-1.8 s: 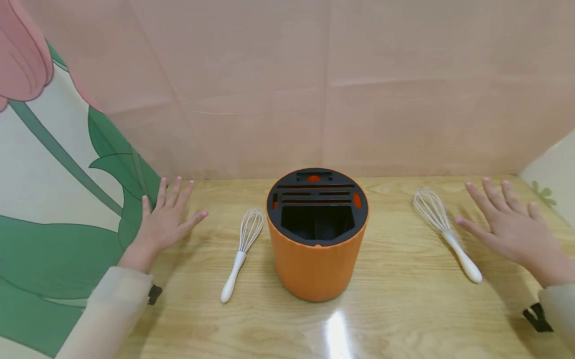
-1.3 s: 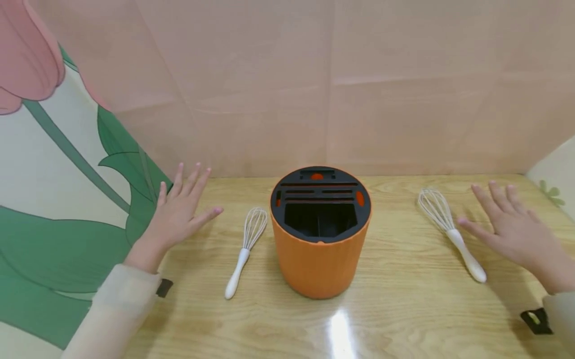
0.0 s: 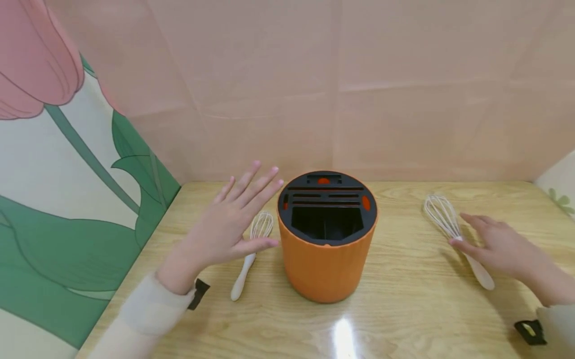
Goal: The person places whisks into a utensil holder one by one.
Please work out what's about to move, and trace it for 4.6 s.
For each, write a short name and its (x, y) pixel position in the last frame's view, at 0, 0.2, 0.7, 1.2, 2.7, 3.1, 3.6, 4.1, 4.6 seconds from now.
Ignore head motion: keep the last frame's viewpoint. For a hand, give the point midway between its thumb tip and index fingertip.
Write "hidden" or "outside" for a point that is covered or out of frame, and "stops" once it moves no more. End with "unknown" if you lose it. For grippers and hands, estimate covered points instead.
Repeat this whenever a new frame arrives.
larger white whisk: (460, 240) (460, 240) (460, 240) (460, 240) (455, 239) (452, 236) (445, 229) (436, 222) (426, 214)
left hand: (291, 210) (298, 212) (310, 219) unknown
right hand: (466, 227) (465, 229) (464, 237) (467, 242) (465, 240) (460, 237) (454, 232) (444, 225) (437, 219)

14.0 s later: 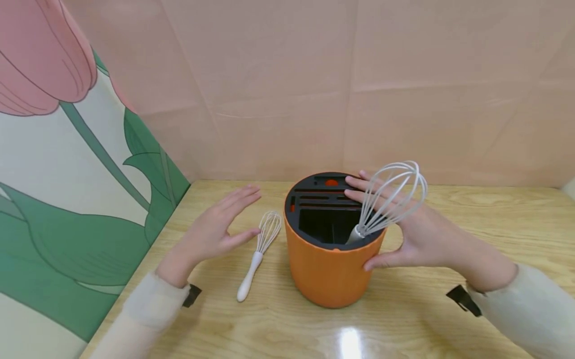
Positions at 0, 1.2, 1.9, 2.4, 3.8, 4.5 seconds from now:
smaller white whisk: (258, 256) (258, 256) (258, 256) (258, 256) (241, 247) (231, 239)
left hand: (271, 214) (266, 238) (269, 248) (270, 258) (255, 251) (245, 241)

